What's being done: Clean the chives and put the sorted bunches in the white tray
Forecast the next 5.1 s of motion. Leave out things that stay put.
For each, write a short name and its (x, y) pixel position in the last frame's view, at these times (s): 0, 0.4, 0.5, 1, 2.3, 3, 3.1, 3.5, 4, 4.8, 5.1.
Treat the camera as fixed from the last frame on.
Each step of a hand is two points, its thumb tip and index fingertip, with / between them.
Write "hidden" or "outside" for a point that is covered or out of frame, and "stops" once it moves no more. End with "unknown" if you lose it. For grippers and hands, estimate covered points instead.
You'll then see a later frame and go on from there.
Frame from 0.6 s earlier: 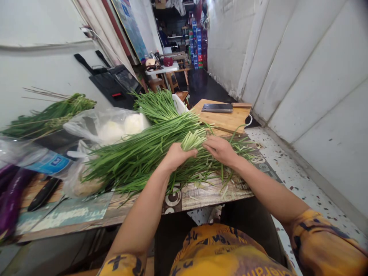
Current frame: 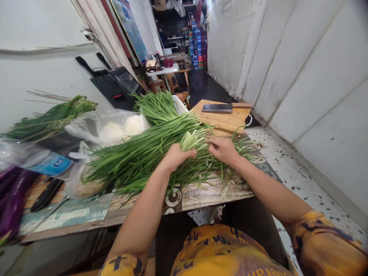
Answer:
left hand: (199, 152)/(194, 156) (197, 151)/(194, 155) (198, 153)/(195, 155) (194, 145)/(194, 142) (197, 153)/(196, 151) (197, 153)/(196, 150) (198, 153)/(196, 150) (196, 152)/(194, 149) (191, 141)/(189, 147) (196, 147)/(196, 148) (198, 150)/(196, 151)
right hand: (208, 147)/(203, 146) (211, 139)/(209, 145) (207, 141)/(209, 150) (209, 141)/(216, 149) (208, 143)/(213, 148) (201, 149)/(202, 154) (201, 147)/(201, 151) (220, 132)/(223, 138) (209, 147)/(208, 146) (203, 150)/(201, 151) (202, 148)/(200, 151)

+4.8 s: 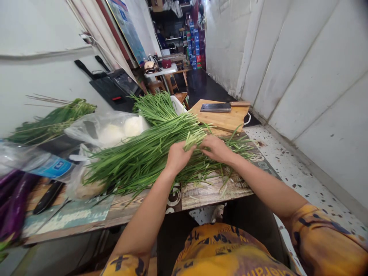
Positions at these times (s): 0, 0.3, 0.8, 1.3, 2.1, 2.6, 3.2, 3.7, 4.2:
small bunch of green chives: (191, 141) (192, 143) (189, 143) (188, 142) (188, 143) (188, 143) (185, 141) (162, 136) (172, 137)
left hand: (195, 147)/(195, 147) (197, 149)/(195, 151) (195, 148)/(195, 149) (195, 148)/(193, 152) (197, 149)/(193, 152) (197, 149)/(193, 154) (196, 147)/(194, 147) (177, 134)/(177, 133) (184, 140)/(182, 139)
right hand: (201, 150)/(200, 151) (201, 147)/(199, 150) (206, 139)/(211, 142) (200, 147)/(201, 149) (200, 146)/(199, 146) (201, 146)/(201, 147) (212, 134)/(213, 143) (213, 146)/(211, 145) (209, 138)/(210, 142)

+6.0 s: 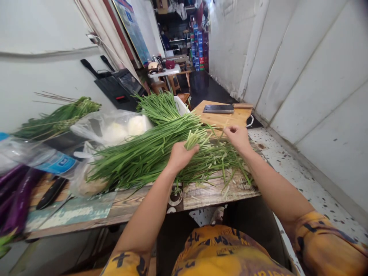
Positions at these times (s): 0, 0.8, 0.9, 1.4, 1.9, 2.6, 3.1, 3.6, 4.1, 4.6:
small bunch of green chives: (192, 141) (198, 148) (198, 147) (191, 142) (173, 135) (175, 136) (176, 135) (189, 140) (193, 142) (192, 142)
left hand: (199, 147)/(198, 148) (204, 150)/(204, 150) (204, 150)/(205, 151) (199, 148)/(197, 145) (186, 134)/(186, 133) (189, 136)/(187, 135) (190, 136)/(191, 136) (202, 146)/(201, 144) (205, 150)/(202, 149) (203, 150)/(201, 148)
right hand: (221, 131)/(222, 137) (204, 150)/(209, 154) (205, 150)/(209, 153) (223, 129)/(227, 139) (208, 148)/(209, 150) (206, 151)/(206, 152) (209, 135)/(213, 142) (205, 137)/(210, 146) (201, 147)/(209, 153) (213, 142)/(209, 135)

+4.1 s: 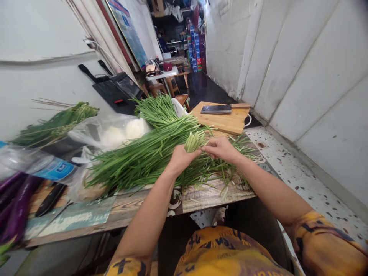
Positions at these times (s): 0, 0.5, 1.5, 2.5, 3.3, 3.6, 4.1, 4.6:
small bunch of green chives: (191, 144) (190, 144) (176, 138) (192, 144) (179, 139) (178, 139) (192, 143) (191, 144)
left hand: (203, 151)/(201, 150) (201, 151)/(199, 150) (191, 140)/(188, 141) (202, 151)/(200, 152) (191, 141)/(188, 148) (190, 140)/(190, 145) (200, 151)/(197, 144) (201, 151)/(199, 147)
right hand: (199, 149)/(207, 154) (211, 143)/(207, 136) (205, 152)/(206, 153) (201, 147)/(204, 148) (207, 147)/(207, 147) (214, 133)/(216, 139) (206, 139)/(208, 143) (213, 134)/(218, 143)

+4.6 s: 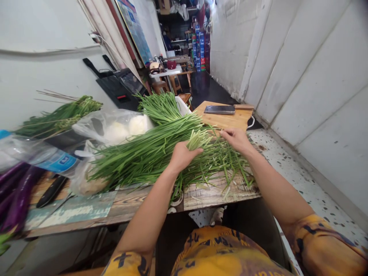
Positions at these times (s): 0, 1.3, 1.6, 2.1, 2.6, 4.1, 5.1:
small bunch of green chives: (194, 143) (193, 140) (192, 139) (185, 137) (190, 139) (195, 142) (187, 138)
left hand: (204, 150)/(202, 146) (202, 146)/(199, 143) (200, 144)/(196, 140) (194, 140)/(191, 139) (200, 145)/(198, 145) (202, 148)/(202, 145) (197, 142)/(195, 139)
right hand: (216, 133)/(220, 143) (204, 149)/(209, 152) (213, 139)/(221, 146) (207, 146)/(206, 147) (202, 147)/(202, 141) (204, 147)/(206, 152) (209, 141)/(211, 145)

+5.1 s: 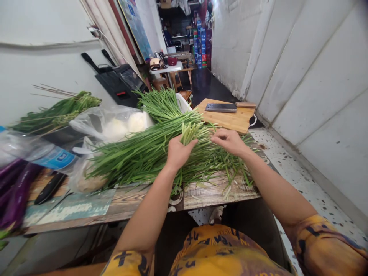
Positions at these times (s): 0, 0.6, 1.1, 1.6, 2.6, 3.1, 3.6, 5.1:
small bunch of green chives: (187, 136) (194, 138) (195, 140) (191, 137) (196, 140) (195, 139) (182, 133) (195, 139)
left hand: (198, 140)/(196, 138) (202, 146)/(201, 141) (205, 147)/(204, 140) (200, 142)/(197, 136) (203, 148)/(201, 151) (202, 145)/(199, 148) (194, 136)/(191, 135) (202, 146)/(201, 141)
right hand: (210, 140)/(212, 144) (213, 134)/(216, 140) (207, 140)/(208, 146) (211, 143)/(212, 143) (206, 141)/(208, 145) (213, 130)/(214, 141) (208, 143)/(209, 145) (209, 144)/(207, 144)

